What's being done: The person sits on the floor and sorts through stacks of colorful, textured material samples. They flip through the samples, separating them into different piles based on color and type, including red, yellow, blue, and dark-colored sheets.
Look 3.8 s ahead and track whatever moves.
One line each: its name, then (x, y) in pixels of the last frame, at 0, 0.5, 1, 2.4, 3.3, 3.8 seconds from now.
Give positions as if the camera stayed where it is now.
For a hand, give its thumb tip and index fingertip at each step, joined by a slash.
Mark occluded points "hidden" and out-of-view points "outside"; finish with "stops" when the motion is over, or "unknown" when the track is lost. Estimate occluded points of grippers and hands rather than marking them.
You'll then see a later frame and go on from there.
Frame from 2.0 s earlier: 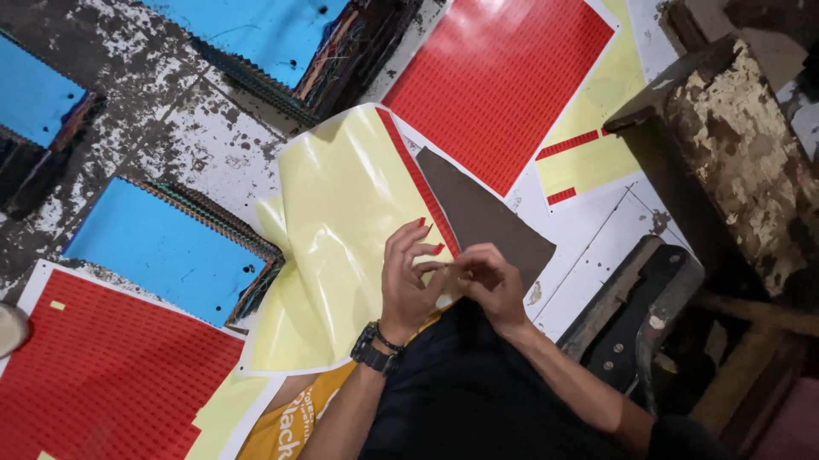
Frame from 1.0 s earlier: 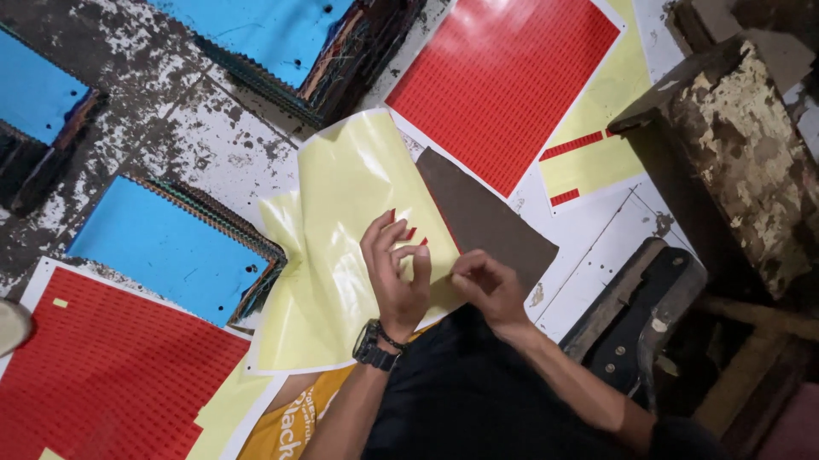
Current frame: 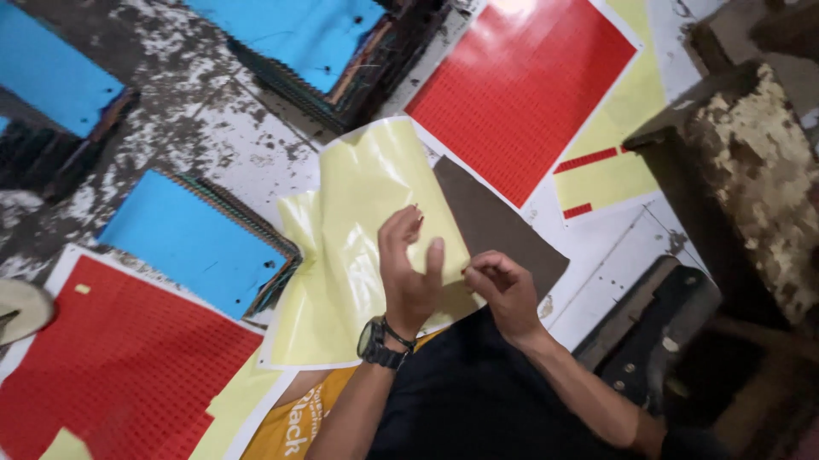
yellow backing sheet with red sticker strip: (371, 245) (395, 244) stops
left hand: (436, 239)/(417, 211) (207, 251)/(220, 224) (47, 341)/(102, 313) (123, 271)/(112, 246) (103, 276)/(80, 243) (107, 270)/(116, 246)
right hand: (467, 271)/(470, 266) (297, 249)/(298, 227) (119, 302)/(107, 308) (152, 209)/(119, 202) (127, 241)/(127, 243) (139, 229)/(139, 227)

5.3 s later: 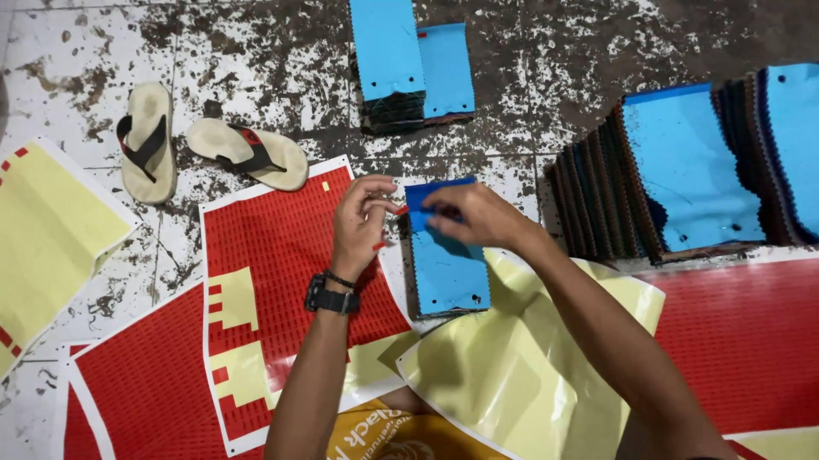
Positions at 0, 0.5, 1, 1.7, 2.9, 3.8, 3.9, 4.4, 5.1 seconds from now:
small red sticker: (401, 211) (415, 212) (418, 194) (422, 194) hidden hidden hidden hidden hidden
small red sticker: (379, 245) hidden hidden hidden (396, 247) hidden hidden hidden (403, 227)
left hand: (376, 208)/(390, 188) (396, 205)/(417, 186) (386, 216)/(404, 199) (392, 214)/(409, 195) (401, 209)/(408, 184) (386, 217)/(402, 208) (392, 217)/(408, 206) (400, 215)/(418, 197) (404, 176)/(413, 170)
right hand: (433, 225)/(427, 211) (428, 215)/(428, 215) (429, 199)/(432, 203) (441, 192)/(440, 187) (430, 210)/(425, 213) (429, 195)/(427, 198) (431, 195)/(429, 197) (443, 192)/(439, 177) (426, 222)/(418, 216)

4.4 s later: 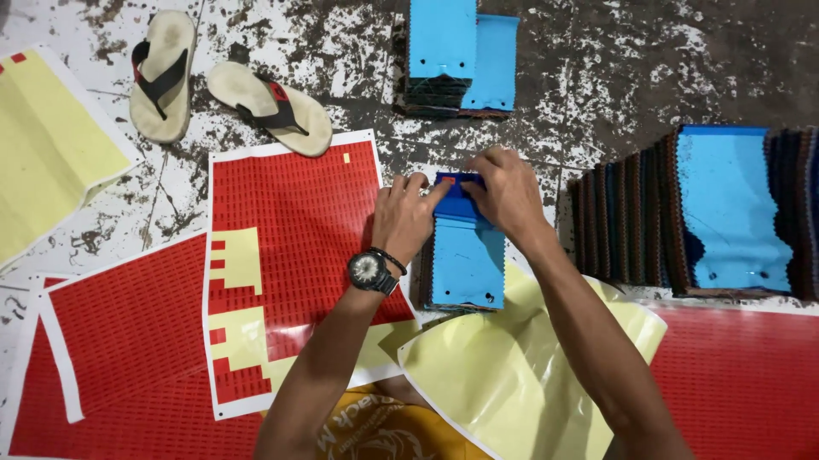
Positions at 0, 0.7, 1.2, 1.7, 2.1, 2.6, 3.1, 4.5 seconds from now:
small red sticker: hidden (436, 201) (450, 202) (448, 180) (447, 180) (447, 182) hidden hidden
small red sticker: hidden (429, 213) (438, 215) hidden hidden hidden (445, 209) (449, 183)
left hand: (423, 201)/(445, 186) (441, 161)/(449, 157) (462, 164)/(460, 155) (417, 184)/(427, 178) (422, 190)/(443, 184) (412, 185)/(426, 166) (454, 158)/(464, 151) (422, 196)/(442, 186)
right hand: (468, 186)/(468, 169) (456, 212)/(447, 205) (454, 206)/(449, 205) (460, 186)/(457, 187) (455, 193)/(455, 191) (468, 182)/(472, 190) (455, 214)/(450, 212) (467, 184)/(465, 171)

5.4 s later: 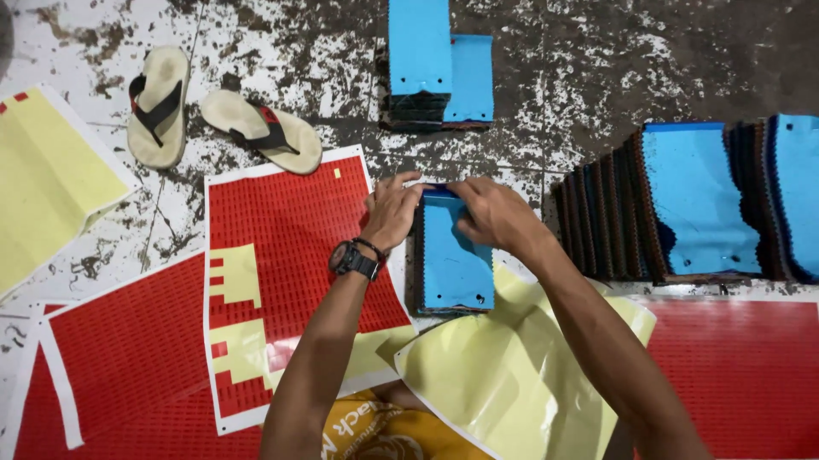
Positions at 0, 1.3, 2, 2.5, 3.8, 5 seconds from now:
yellow backing sheet with red sticker strip: (525, 371) (525, 371) (525, 371) (513, 360) (499, 348) (503, 346)
left hand: (415, 189)/(431, 191) (416, 228)/(412, 218) (464, 264)/(462, 256) (623, 429)/(645, 395) (592, 433)/(607, 424) (592, 425)/(610, 391)
right hand: (465, 219)/(453, 189) (486, 292)/(501, 279) (562, 293)/(559, 283) (638, 431)/(638, 418) (590, 431)/(599, 437) (588, 421)/(604, 422)

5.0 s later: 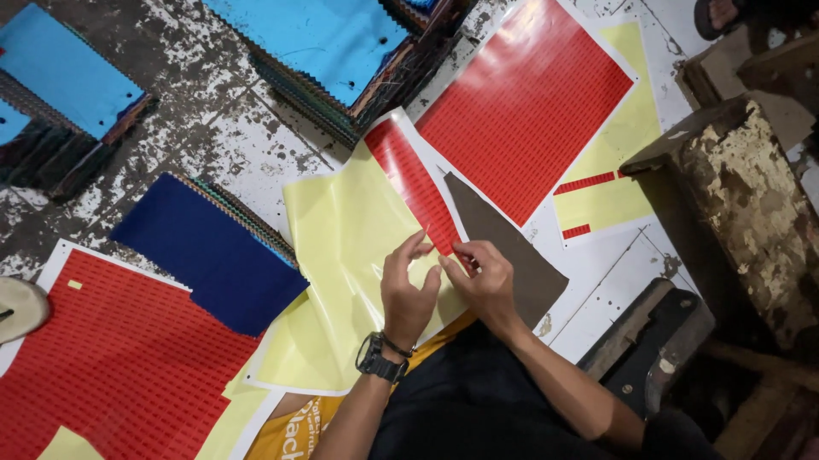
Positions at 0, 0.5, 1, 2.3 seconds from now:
left hand: (437, 267)/(422, 234) (441, 266)/(411, 226) (448, 275)/(433, 229) (458, 271)/(443, 234)
right hand: (443, 259)/(455, 247) (444, 274)/(447, 261) (454, 269)/(464, 259) (451, 264)/(456, 267)

